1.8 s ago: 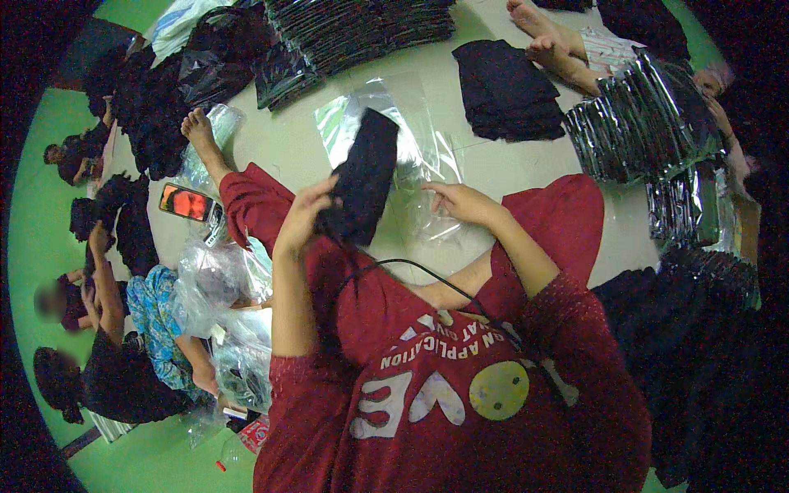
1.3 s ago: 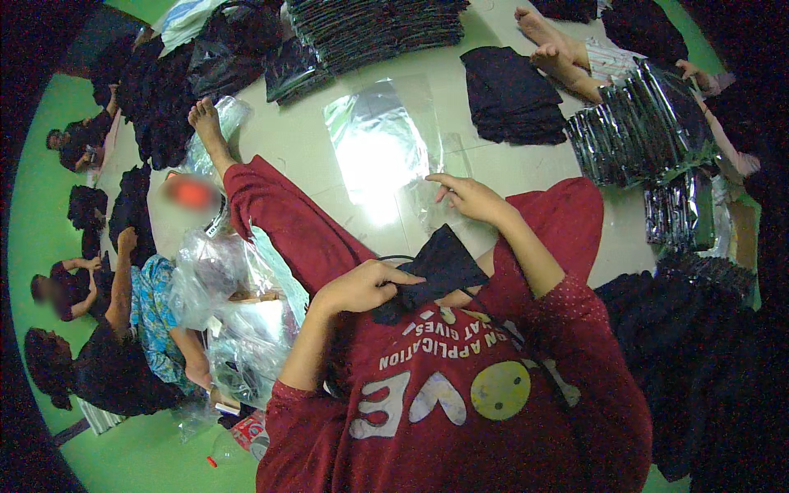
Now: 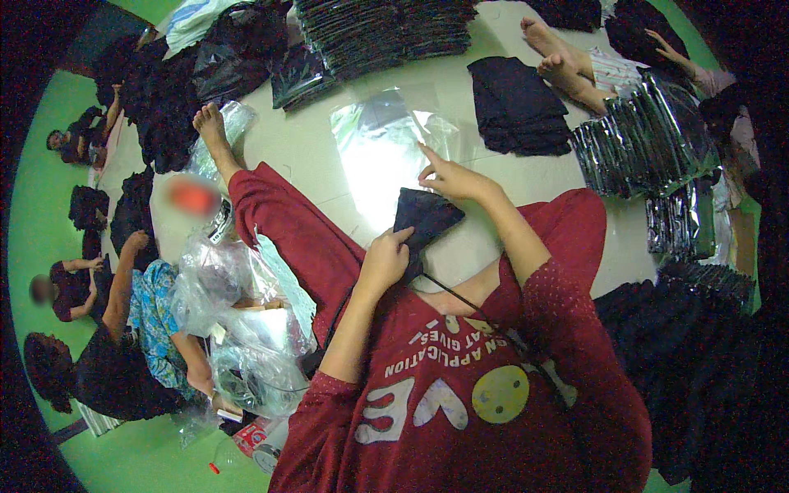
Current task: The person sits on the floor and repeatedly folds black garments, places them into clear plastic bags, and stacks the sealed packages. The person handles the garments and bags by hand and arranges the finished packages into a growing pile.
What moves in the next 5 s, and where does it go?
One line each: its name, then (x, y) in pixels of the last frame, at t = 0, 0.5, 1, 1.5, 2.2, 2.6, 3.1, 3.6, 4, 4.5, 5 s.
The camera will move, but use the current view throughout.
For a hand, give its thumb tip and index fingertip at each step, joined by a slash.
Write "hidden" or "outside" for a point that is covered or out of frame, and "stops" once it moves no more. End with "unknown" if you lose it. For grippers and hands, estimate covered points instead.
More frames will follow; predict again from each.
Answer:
folded black garment: (423, 219) (424, 215) (443, 221) (444, 221) (412, 198) (419, 201) (434, 204) (441, 202) (424, 211) (428, 214) (419, 181)
clear plastic bag: (422, 148) (431, 141) (437, 143) (436, 142) (418, 137) (418, 137) (425, 140) (428, 141) (425, 138) (432, 141) (423, 145)
left hand: (400, 246)/(410, 227) (408, 232)/(414, 215) (425, 240)/(431, 222) (430, 239)/(439, 223) (404, 230)/(404, 207) (415, 232)/(418, 211) (430, 242)/(431, 218) (432, 236)/(436, 212) (407, 229)/(417, 208) (409, 228)/(420, 208) (407, 205)/(407, 188)
right hand: (425, 180)/(422, 140) (461, 199)/(475, 169) (462, 199)/(469, 187) (466, 194)/(469, 189) (464, 189)/(465, 187) (462, 197)/(465, 176) (462, 187)/(468, 170) (464, 189)/(470, 178) (464, 189)/(464, 187) (468, 183)/(470, 185) (456, 195)/(456, 194)

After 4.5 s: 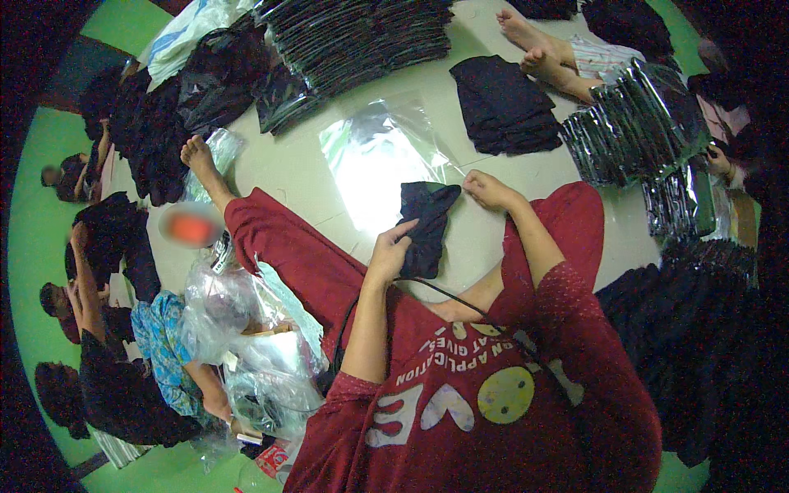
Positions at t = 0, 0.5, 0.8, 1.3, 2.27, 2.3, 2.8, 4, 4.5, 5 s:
folded black garment: (425, 224) (413, 192) (424, 184) (417, 164) (410, 174) (410, 173) (415, 181) (414, 181) (410, 184) (417, 206)
clear plastic bag: (422, 150) (414, 155) (424, 150) (418, 147) (408, 151) (408, 150) (413, 158) (412, 171) (409, 181) (415, 200)
left hand: (408, 241)/(417, 218) (404, 218)/(402, 201) (411, 205)/(414, 187) (416, 194)/(413, 173) (434, 199)/(423, 180) (437, 201)/(425, 182) (449, 218)/(438, 193) (389, 219)/(392, 223) (378, 225)/(382, 231) (325, 193)/(337, 192)
right hand: (462, 188)/(465, 189) (451, 201)/(452, 200) (446, 206)/(446, 206) (447, 205)/(446, 202) (448, 209)/(445, 202) (448, 209)/(445, 202) (457, 205)/(453, 202) (463, 209)/(456, 202) (456, 196)/(453, 193) (479, 154)/(476, 158)

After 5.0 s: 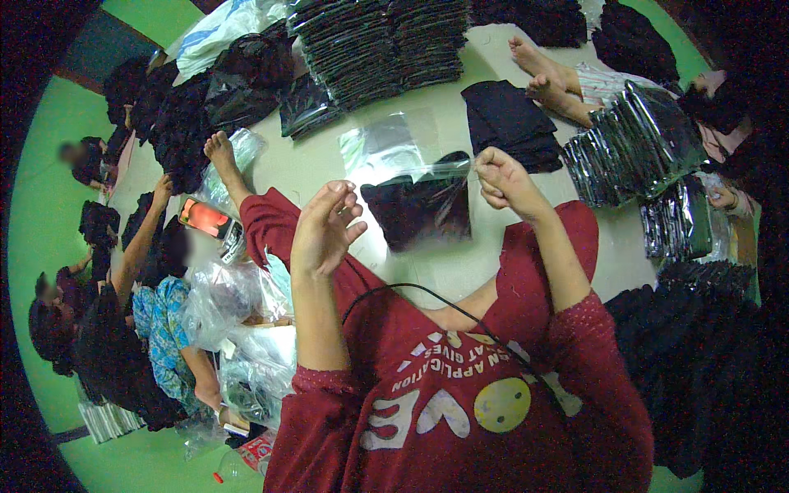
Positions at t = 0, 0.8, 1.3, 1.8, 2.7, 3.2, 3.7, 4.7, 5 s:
folded black garment: (419, 210) (413, 169) (415, 163) (414, 167) stops
clear plastic bag: (418, 203) (414, 174) stops
left hand: (338, 190)/(349, 191) (445, 174)/(424, 148) (441, 196)/(431, 182) (458, 224)/(456, 216) stops
right hand: (478, 167)/(476, 170) (460, 225)/(461, 225) (468, 224)/(468, 221) (445, 193)/(459, 143) unknown

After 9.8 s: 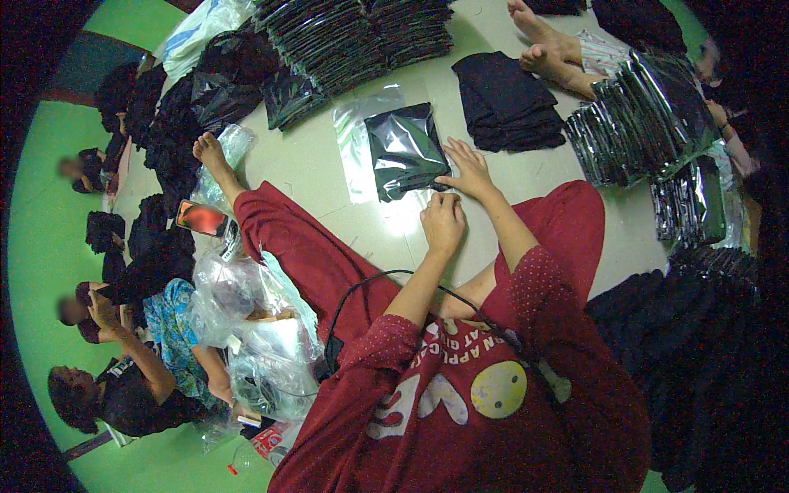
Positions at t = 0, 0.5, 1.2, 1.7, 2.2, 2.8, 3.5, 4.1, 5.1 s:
folded black garment: (407, 150) (407, 150) (407, 150) (409, 152) (407, 157) (407, 157) (410, 153) (387, 234) (364, 237)
clear plastic bag: (407, 154) (407, 154) (407, 154) (409, 157) (409, 163) (409, 163) (411, 158) (390, 235) (367, 238)
left hand: (458, 207)/(455, 200) (459, 204)/(455, 200) (451, 205)/(445, 201) (180, 385)/(177, 379) (195, 329)/(190, 312) (308, 243)/(313, 229) (385, 217)/(391, 210) (301, 186)/(298, 183) (273, 220)/(273, 217)

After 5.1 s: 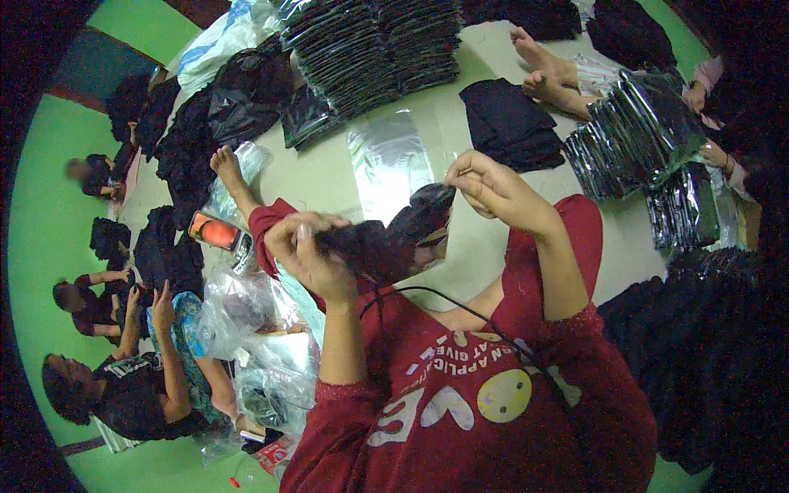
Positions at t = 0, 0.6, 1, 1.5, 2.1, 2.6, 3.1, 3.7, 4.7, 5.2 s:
folded black garment: (388, 243) (411, 165) (412, 177) (411, 177) (409, 176) (427, 207) (445, 239) (442, 232) (447, 237) (445, 238)
clear plastic bag: (392, 243) (412, 171) (412, 179) (411, 179) (409, 176) (426, 204) (445, 239) (442, 232) (448, 237) (445, 238)
left hand: (304, 224)/(302, 222) (373, 195)/(376, 197) (394, 224)/(389, 222) (401, 224)/(396, 205) (440, 217)/(436, 194) (399, 177)/(402, 164) (474, 238)/(453, 207) unknown
right hand: (458, 185)/(450, 181) (460, 173)/(462, 172) (464, 201)/(467, 204) (461, 200)/(463, 203) (484, 196)/(479, 189) (485, 199)/(482, 175) (432, 208)/(427, 178) (417, 252)/(406, 238) (465, 197)/(461, 177) (479, 186)/(474, 167)

